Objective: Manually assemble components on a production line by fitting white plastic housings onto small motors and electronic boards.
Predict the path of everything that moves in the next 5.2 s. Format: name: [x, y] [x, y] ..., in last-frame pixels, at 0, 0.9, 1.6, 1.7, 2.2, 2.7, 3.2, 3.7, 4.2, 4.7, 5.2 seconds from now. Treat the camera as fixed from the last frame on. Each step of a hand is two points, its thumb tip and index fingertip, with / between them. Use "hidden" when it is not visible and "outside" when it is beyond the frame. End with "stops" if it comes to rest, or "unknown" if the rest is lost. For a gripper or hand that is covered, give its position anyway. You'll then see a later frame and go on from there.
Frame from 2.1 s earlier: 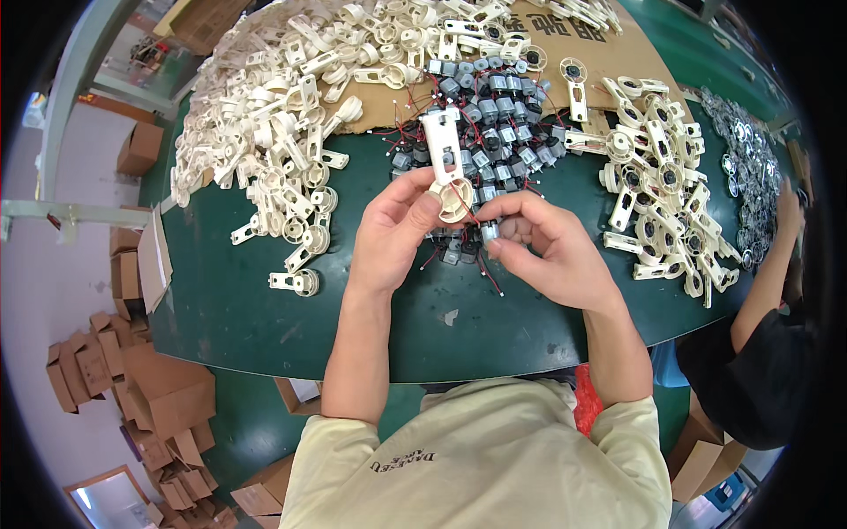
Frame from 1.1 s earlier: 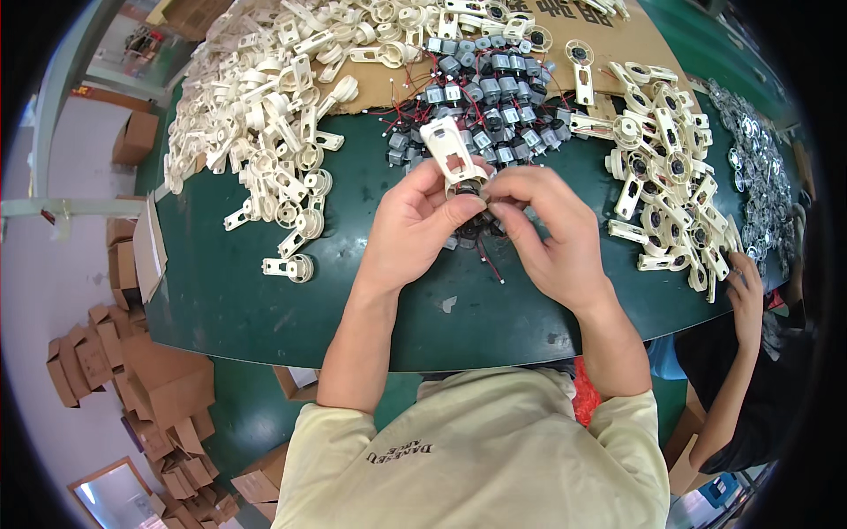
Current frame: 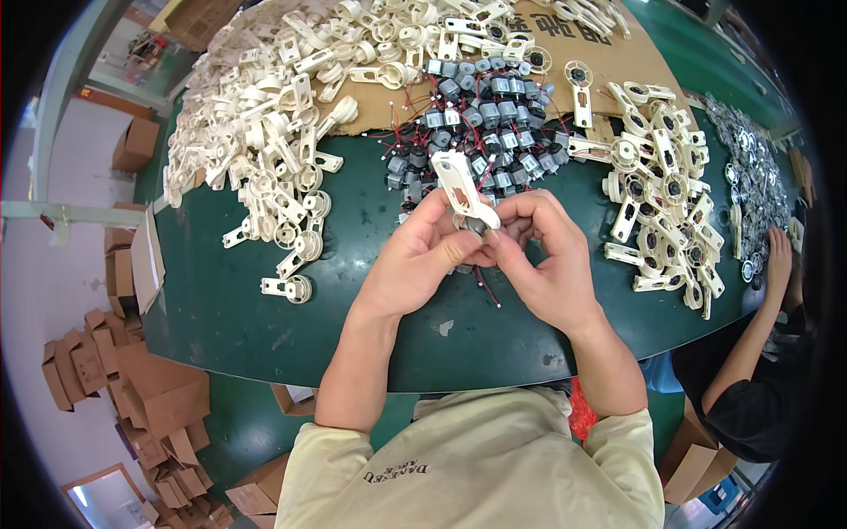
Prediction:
white plastic housing: [463, 192] [505, 185] [494, 178] [492, 185] [609, 119] hidden hidden hidden hidden hidden hidden
small grey motor with wires: [474, 226] [499, 222] [494, 215] [492, 221] [613, 139] hidden hidden hidden hidden hidden hidden
white plastic housing: [286, 287] [286, 287] [286, 287] [286, 287] [286, 287] [301, 291] [395, 139] [433, 162] [423, 164] [480, 185] [448, 208]
small grey motor with wires: hidden hidden hidden hidden hidden [492, 204] [494, 201] [503, 239] [497, 247] [504, 212] [486, 216]
left hand: [478, 233]/[481, 198] [497, 236]/[496, 198] [488, 229]/[484, 196] [494, 230]/[484, 203] [357, 228]/[340, 207] [323, 303]/[299, 286] [385, 181]/[388, 143] [402, 192]/[422, 162] [403, 197]/[416, 165] [486, 234]/[477, 188] [452, 241]/[445, 200]
right hand: [494, 235]/[497, 214] [509, 215]/[506, 199] [500, 221]/[497, 194] [498, 225]/[496, 196] [615, 153]/[631, 130] [488, 209]/[494, 188] [490, 214]/[499, 191] [493, 260]/[503, 215] [484, 268]/[496, 226] [501, 231]/[507, 192] [480, 239]/[491, 212]

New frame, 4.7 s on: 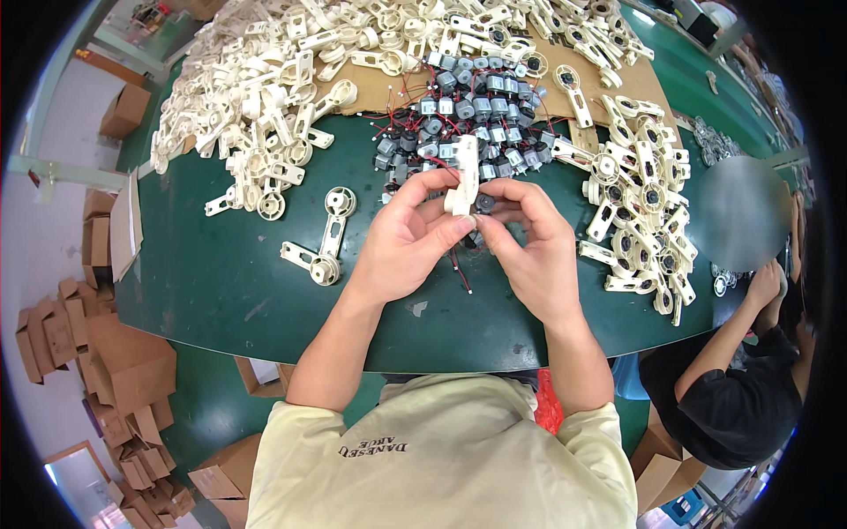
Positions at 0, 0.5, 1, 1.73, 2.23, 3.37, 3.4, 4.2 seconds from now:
white plastic housing: [464, 176] [428, 196] [425, 176] [430, 172] [480, 190] [469, 185] [470, 185] hidden
small grey motor with wires: [484, 204] [467, 206] [451, 208] [443, 205] [476, 221] [466, 221] [467, 221] hidden
left hand: [465, 222]/[461, 179] [431, 227]/[429, 188] [425, 215]/[428, 187] [441, 213]/[441, 184] [469, 229]/[466, 197] [471, 229]/[455, 211] [470, 229]/[453, 213] [316, 204]/[298, 178]
right hand: [479, 221]/[490, 185] [459, 227]/[471, 203] [460, 226]/[471, 203] [470, 216]/[472, 193] [483, 214]/[480, 192] [467, 223]/[469, 198] [465, 223]/[468, 198] [485, 169]/[489, 142]

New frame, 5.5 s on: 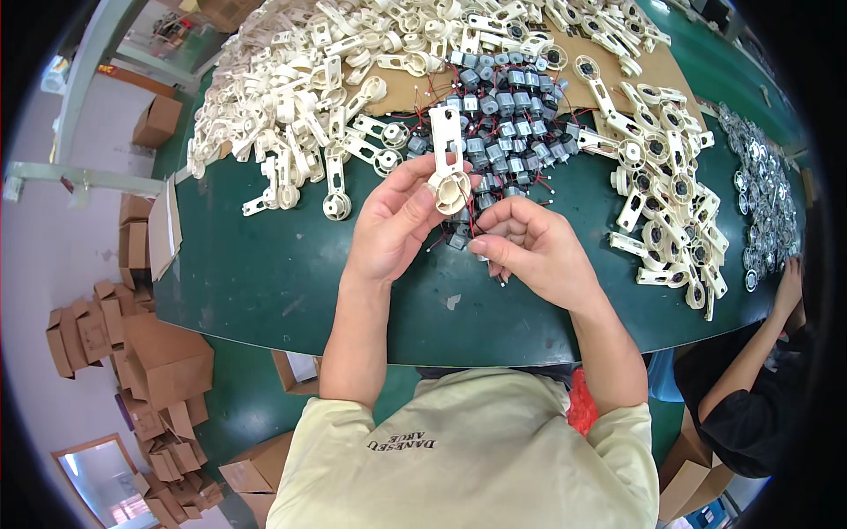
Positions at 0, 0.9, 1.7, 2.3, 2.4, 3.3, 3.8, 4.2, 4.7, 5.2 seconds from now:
white plastic housing: [449, 161] [492, 178] [483, 172] [458, 169] [455, 175] [492, 177] [489, 175] [489, 172] [645, 150] hidden
small grey motor with wires: [486, 249] [497, 208] [490, 205] [471, 202] [470, 208] [504, 208] [501, 205] [497, 207] hidden hidden
white plastic housing: [371, 153] [371, 153] [371, 153] [371, 153] [371, 153] [371, 153] [371, 153] [371, 153] [375, 160] [400, 170]
left hand: [424, 186]/[447, 155] [480, 217]/[485, 182] [485, 213]/[485, 182] [476, 208]/[483, 178] [471, 205]/[477, 180] [499, 224]/[499, 193] [499, 222]/[493, 194] [502, 218]/[481, 205] [402, 165]/[380, 156] [381, 152]/[416, 147]
right hand: [476, 242]/[483, 235] [495, 220]/[501, 199] [496, 218]/[506, 197] [493, 217]/[494, 187] [492, 222]/[492, 191] [503, 203]/[510, 188] [502, 202]/[500, 187] [498, 211]/[498, 192] [633, 145]/[652, 126] [500, 178]/[500, 171]

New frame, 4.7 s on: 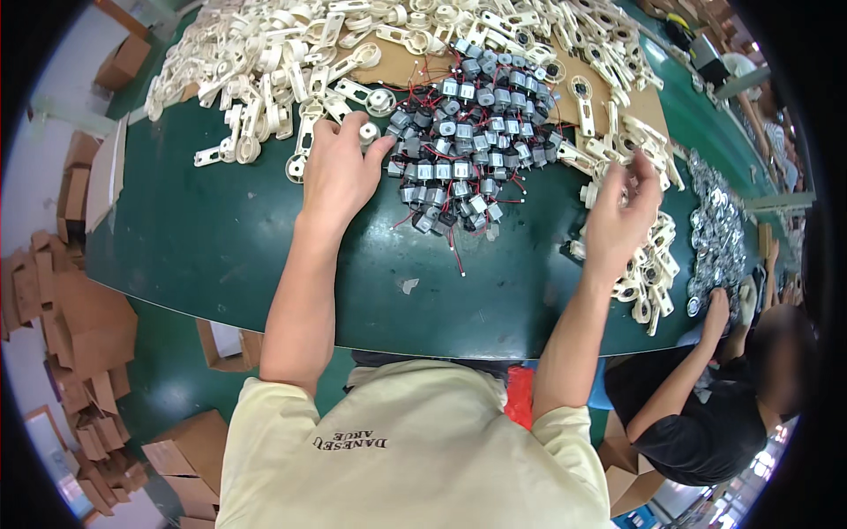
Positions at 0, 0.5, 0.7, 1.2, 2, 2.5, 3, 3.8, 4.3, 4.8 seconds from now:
white plastic housing: [355, 126] [387, 138] [381, 135] [414, 150] [460, 175] [462, 175] [445, 157] [485, 168] [466, 151] [461, 163]
small grey motor with wires: hidden hidden [518, 167] [507, 189] hidden hidden [495, 210] [501, 202] [472, 191] [463, 196]
left hand: [380, 137]/[357, 124] [369, 116]/[404, 120] [368, 111]/[410, 116] [423, 145]/[450, 148] [460, 202]/[461, 165] [457, 201]/[455, 177] [448, 181]/[439, 154] [477, 205]/[478, 185] [471, 199]/[472, 171] [467, 199]/[471, 163]
right hand: [615, 165]/[636, 153] [482, 168]/[484, 161] [524, 166]/[522, 170] [515, 179]/[510, 170] [479, 203]/[478, 198] [479, 203]/[478, 196] [495, 217]/[494, 190] [491, 216]/[498, 191] [485, 210]/[489, 183] [486, 206]/[489, 184]

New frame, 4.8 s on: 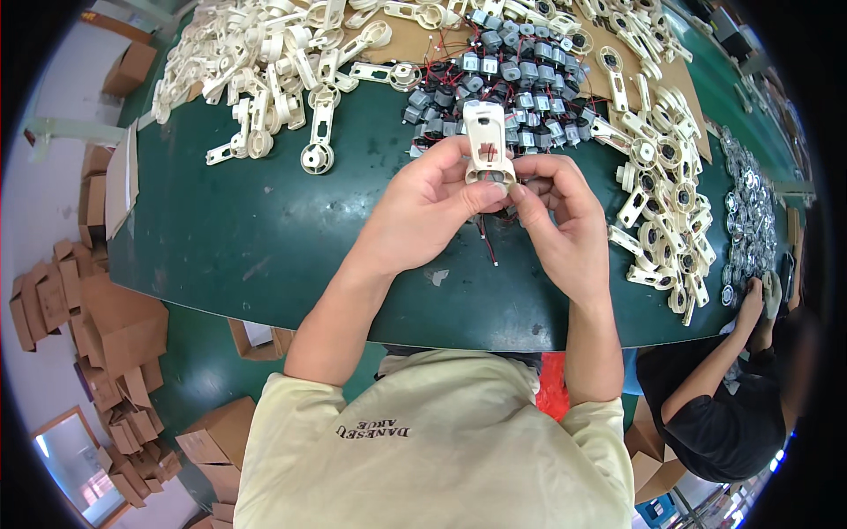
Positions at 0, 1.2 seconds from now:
white plastic housing: [487, 147] [513, 152]
small grey motor with wires: [491, 181] [510, 184]
left hand: [495, 185]/[498, 145] [502, 195]/[501, 166]

